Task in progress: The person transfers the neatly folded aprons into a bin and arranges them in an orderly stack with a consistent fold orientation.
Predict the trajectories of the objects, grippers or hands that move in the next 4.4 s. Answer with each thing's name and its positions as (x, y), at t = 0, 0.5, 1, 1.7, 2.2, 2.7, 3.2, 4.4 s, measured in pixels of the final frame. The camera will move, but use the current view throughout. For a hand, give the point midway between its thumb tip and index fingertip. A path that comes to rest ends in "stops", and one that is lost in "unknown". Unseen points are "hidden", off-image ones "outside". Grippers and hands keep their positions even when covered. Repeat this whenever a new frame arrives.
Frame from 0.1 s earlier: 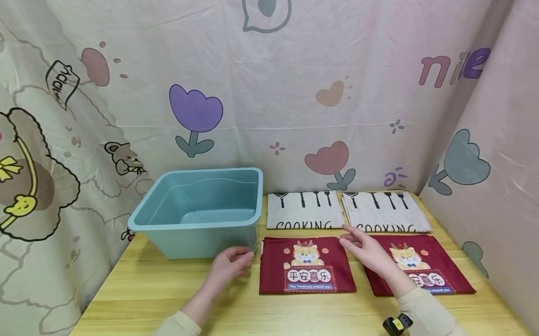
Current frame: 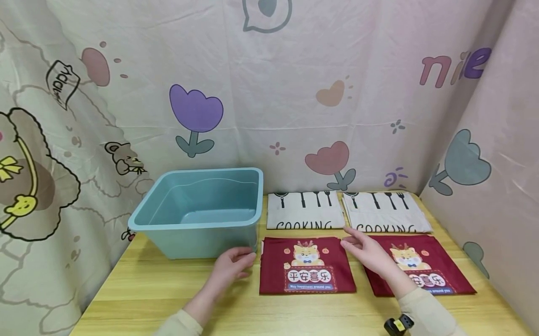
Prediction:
folded red cartoon apron: (307, 264) (307, 264) (307, 264) (307, 264) (307, 265) (307, 265) (309, 264) (333, 244)
left hand: (246, 255) (253, 256) (256, 257) (254, 257) (254, 258) (255, 261) (258, 259) (276, 240)
right hand: (340, 238) (342, 247) (342, 251) (340, 253) (341, 251) (340, 251) (339, 251) (366, 231)

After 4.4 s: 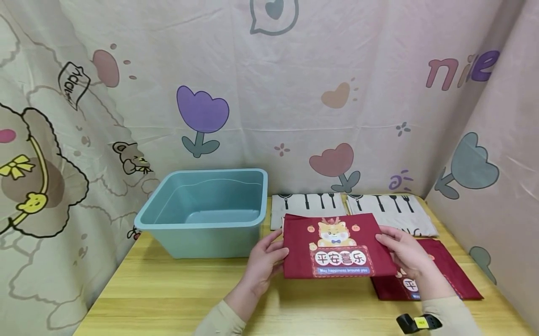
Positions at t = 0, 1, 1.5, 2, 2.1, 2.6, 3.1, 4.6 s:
folded red cartoon apron: (337, 246) (322, 223) (299, 215) (271, 208) (264, 207) (243, 200) (232, 196) (211, 191)
left hand: (279, 241) (258, 215) (235, 207) (209, 201) (204, 199) (183, 193) (175, 191) (162, 183)
right hand: (370, 233) (362, 212) (342, 201) (315, 196) (309, 195) (288, 189) (275, 186) (244, 177)

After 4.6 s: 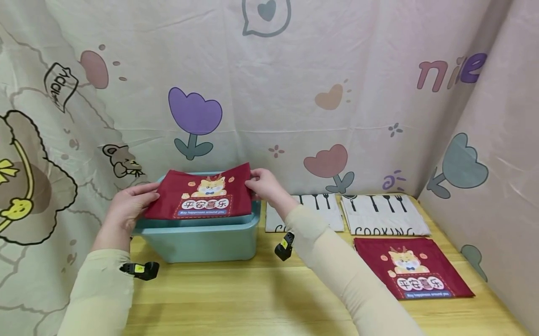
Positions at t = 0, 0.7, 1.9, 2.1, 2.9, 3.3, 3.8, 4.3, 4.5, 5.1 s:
folded red cartoon apron: (203, 195) (218, 221) stops
left hand: (154, 186) (149, 191) (182, 203) (191, 207) (230, 221) (253, 231) (277, 240) (298, 249) (302, 249) (312, 248)
right hand: (238, 179) (247, 178) (275, 208) (281, 214) (310, 223) (324, 224) (343, 230) (360, 234) (369, 234) (394, 239)

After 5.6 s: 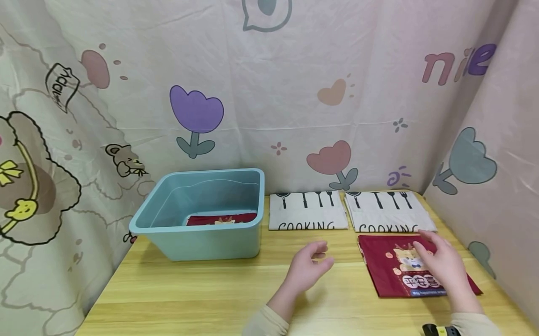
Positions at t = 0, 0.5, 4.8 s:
folded red cartoon apron: (417, 264) (417, 264) (401, 264)
left hand: (327, 254) (343, 268) (355, 262)
right hand: (416, 239) (433, 241) unknown

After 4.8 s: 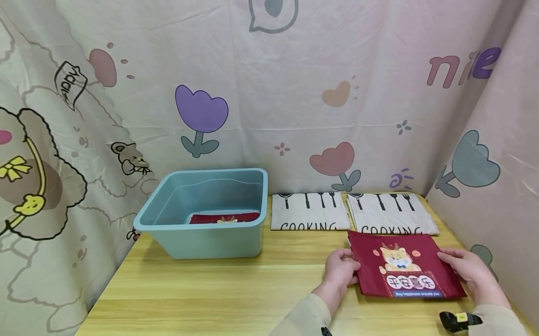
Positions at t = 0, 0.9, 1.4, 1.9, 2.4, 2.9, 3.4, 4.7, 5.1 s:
folded red cartoon apron: (403, 265) (391, 246) (383, 235) (370, 222) (355, 209) (333, 198) (305, 193) (252, 185) (236, 183)
left hand: (357, 263) (339, 242) (330, 230) (314, 215) (298, 202) (274, 190) (246, 186) (194, 176) (178, 176)

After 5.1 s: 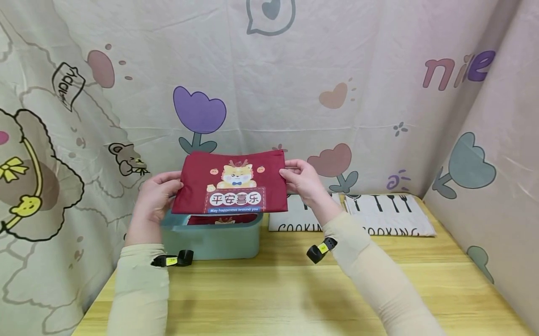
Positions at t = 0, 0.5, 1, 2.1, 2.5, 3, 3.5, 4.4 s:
folded red cartoon apron: (232, 184) (218, 186) (209, 189) (222, 218) stops
left hand: (175, 177) (165, 178) (155, 181) (157, 187) (171, 188) (199, 192) (233, 202) (287, 219)
right hand: (276, 168) (260, 171) (250, 174) (253, 178) (265, 185) (285, 192) (301, 198) (325, 207)

